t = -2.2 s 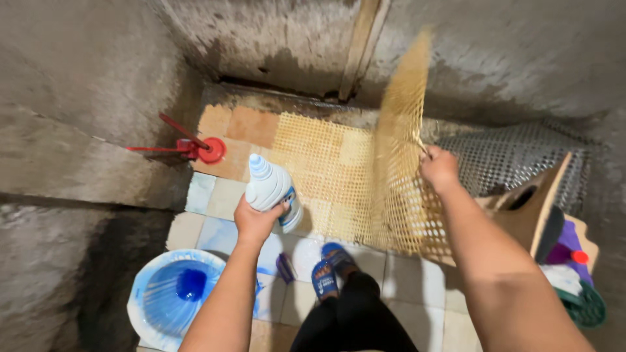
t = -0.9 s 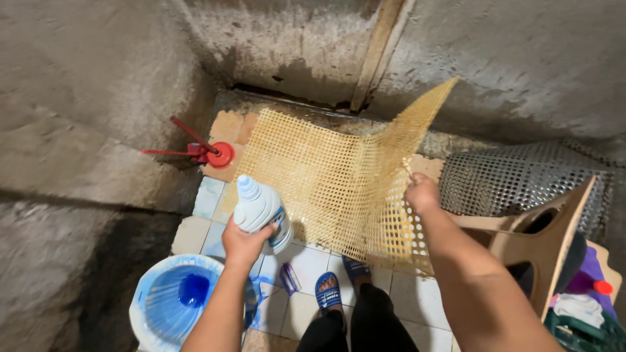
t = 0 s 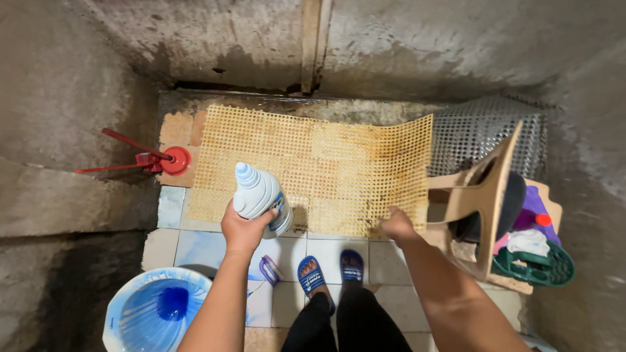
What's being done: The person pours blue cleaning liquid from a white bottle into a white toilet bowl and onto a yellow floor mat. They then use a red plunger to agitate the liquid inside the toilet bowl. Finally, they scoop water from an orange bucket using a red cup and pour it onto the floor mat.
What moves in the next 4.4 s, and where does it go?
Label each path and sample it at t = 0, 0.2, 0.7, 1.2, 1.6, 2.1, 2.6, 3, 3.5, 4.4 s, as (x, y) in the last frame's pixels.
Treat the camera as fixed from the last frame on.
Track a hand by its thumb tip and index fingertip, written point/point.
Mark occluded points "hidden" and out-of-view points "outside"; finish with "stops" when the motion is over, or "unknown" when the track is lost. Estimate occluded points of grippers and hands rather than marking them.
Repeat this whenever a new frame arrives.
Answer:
white Tuff cleaner bottle: (262, 198) (272, 200) (338, 214) (395, 235) (422, 248) (428, 274) (392, 275) (377, 267) (400, 260) (416, 257)
yellow perforated floor mat: (313, 173) (307, 173) (300, 190) stops
beige plastic chair: (492, 207) (492, 207) (492, 207) (543, 282) (561, 306) (545, 301) (541, 311) (514, 292) stops
left hand: (275, 210)/(256, 194) (286, 215)/(267, 198) (349, 230)/(331, 211) (404, 253)/(384, 231) (430, 267)/(415, 241) (432, 295)/(418, 264) (400, 296)/(386, 268) (377, 290)/(366, 259) (405, 281)/(396, 252) (339, 298)/(326, 283)
right hand: (377, 221)/(389, 208) (393, 220)/(404, 209) (420, 251)/(421, 244) (468, 333)/(473, 313) (467, 335)/(488, 310) (522, 297)/(510, 288) (564, 349)/(558, 343) (399, 307)/(424, 269) (382, 291)/(392, 263) (413, 259)/(410, 253)

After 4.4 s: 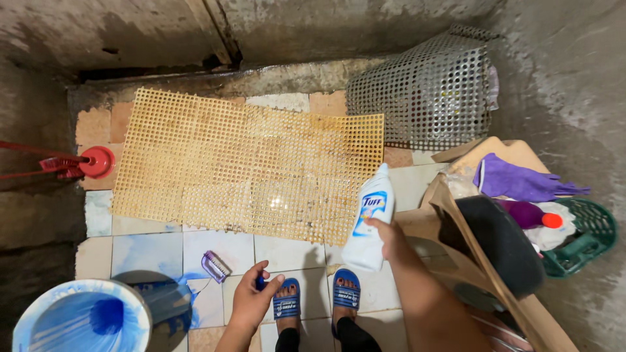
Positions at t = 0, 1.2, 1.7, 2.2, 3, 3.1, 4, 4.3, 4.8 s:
white Tuff cleaner bottle: (371, 219) (366, 190) (300, 171) (359, 190) (355, 257) (352, 262) (361, 316) (380, 298) (376, 300)
small blue bottle cap: (260, 283) (243, 289) (201, 248) (258, 237) hidden hidden hidden hidden hidden
left hand: (281, 279)/(268, 264) (262, 285)/(250, 272) (220, 239)/(203, 227) (274, 235)/(263, 222) (330, 277)/(324, 273) (329, 282)/(326, 281) (343, 337)/(328, 334) (359, 317)/(344, 300) (356, 313)/(341, 297)
right hand: (368, 222)/(365, 216) (356, 190)/(364, 188) (292, 177)/(302, 167) (349, 194)/(362, 192) (346, 264)/(350, 257) (344, 270)/(348, 262) (355, 309)/(351, 306) (375, 290)/(368, 287) (376, 289)/(366, 286)

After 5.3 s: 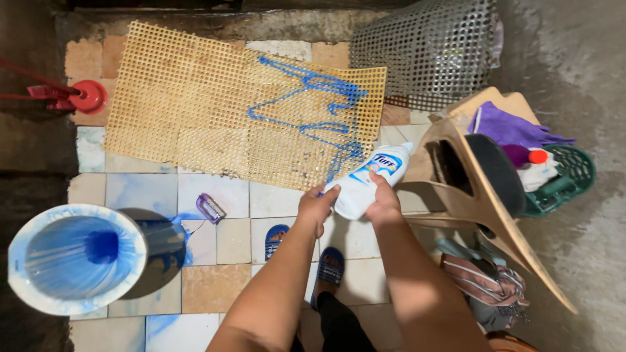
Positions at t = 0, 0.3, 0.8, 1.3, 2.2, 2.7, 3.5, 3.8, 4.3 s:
white Tuff cleaner bottle: (372, 179) (340, 208) (338, 223) (340, 222) (276, 204) (260, 168) (290, 128) (295, 97) (304, 59)
left hand: (338, 189)/(328, 187) (323, 216)/(324, 229) (323, 228)/(323, 241) (325, 223)/(324, 237) (263, 218)/(276, 229) (240, 188)/(253, 195) (254, 143)/(262, 149) (266, 120)/(275, 124) (282, 88)/(288, 94)
right hand: (370, 173)/(364, 170) (339, 204)/(332, 208) (337, 217)/(331, 223) (339, 212)/(332, 216) (270, 206)/(271, 205) (254, 169)/(256, 169) (287, 124)/(289, 125) (293, 96)/(295, 97) (299, 59)/(297, 59)

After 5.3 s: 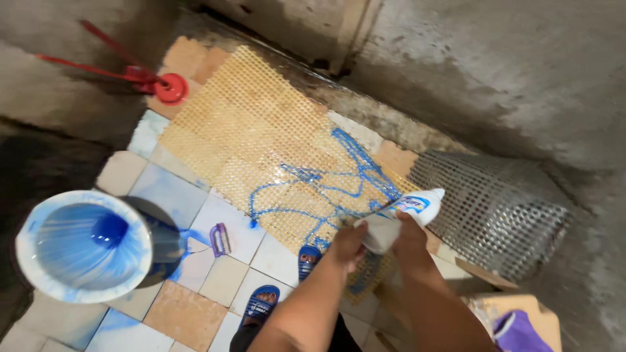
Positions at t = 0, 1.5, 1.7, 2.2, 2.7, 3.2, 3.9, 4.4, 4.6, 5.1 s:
white Tuff cleaner bottle: (401, 216) (338, 173) (309, 184) (166, 317) outside (172, 320) (185, 280) (107, 294) (69, 288) (87, 278)
small blue bottle cap: hidden (304, 247) (282, 260) (156, 347) (168, 340) (180, 332) (214, 313) (155, 337) (128, 339) (134, 331)
left hand: (362, 222)/(367, 227) (302, 224)/(307, 224) (278, 238)/(283, 237) (195, 344)/(188, 323) outside (205, 347)/(197, 323) (197, 303)/(199, 296) (132, 332)/(144, 322) (98, 334)/(115, 321) (107, 323)/(122, 312)
right hand: (397, 212)/(398, 209) (327, 204)/(341, 184) (300, 220)/(313, 197) (179, 350)/(189, 313) outside (189, 344)/(189, 304) (170, 290)/(185, 271) (93, 307)/(115, 285) (58, 298)/(83, 274) (70, 291)/(97, 267)

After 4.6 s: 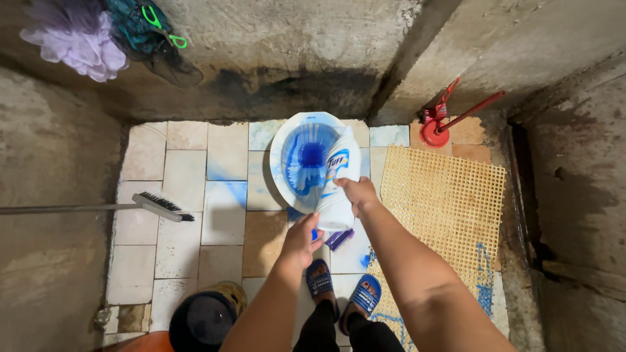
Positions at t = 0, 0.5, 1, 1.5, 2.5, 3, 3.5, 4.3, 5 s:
white Tuff cleaner bottle: (338, 179) (346, 185) (357, 186) (389, 154) (329, 101) (367, 104) (383, 116) (387, 106) (301, 85)
small blue bottle cap: (314, 235) (316, 234) (331, 240) (334, 223) (340, 191) (338, 159) (368, 157) (370, 146) (305, 140)
left hand: (315, 215)/(318, 215) (320, 214)/(321, 215) (342, 221)/(343, 223) (371, 198)/(367, 186) (340, 173)/(336, 175) (331, 138)/(330, 142) (363, 131)/(360, 138) (367, 122)/(365, 126) (291, 123)/(295, 124)
right hand: (336, 180)/(347, 180) (342, 184)/(354, 186) (363, 191)/(358, 188) (393, 163)/(392, 156) (335, 93)/(327, 99) (370, 95)/(358, 100) (385, 108)/(373, 114) (394, 101)/(380, 102) (304, 80)/(293, 87)

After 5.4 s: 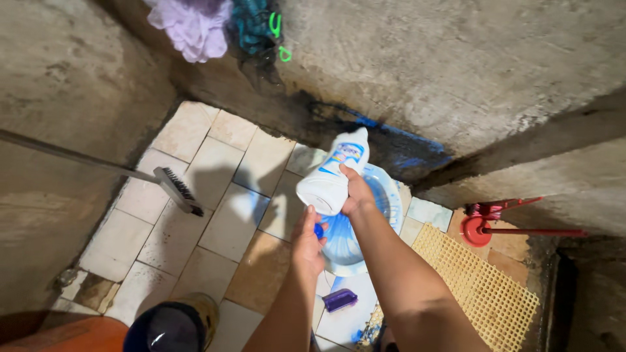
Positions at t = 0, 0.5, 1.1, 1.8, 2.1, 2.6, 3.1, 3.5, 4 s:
white Tuff cleaner bottle: (335, 172) (316, 177) (319, 177) (363, 205) (356, 208) (357, 211) (410, 229) (431, 226) (337, 192)
small blue bottle cap: (319, 231) (303, 231) (306, 234) (338, 246) (337, 256) (341, 261) (382, 268) (399, 266) (321, 254)
left hand: (310, 208)/(316, 210) (291, 207)/(300, 214) (297, 212)/(305, 217) (337, 219)/(334, 219) (332, 226)/(332, 229) (334, 232)/(336, 235) (384, 239)/(382, 242) (403, 239)/(401, 237) (311, 225)/(319, 227)
right hand: (340, 164)/(327, 166) (321, 169)/(311, 172) (325, 173)/(314, 173) (368, 199)/(357, 197) (360, 203)/(348, 203) (359, 204)/(351, 205) (413, 224)/(406, 222) (431, 221)/(421, 216) (341, 187)/(336, 184)

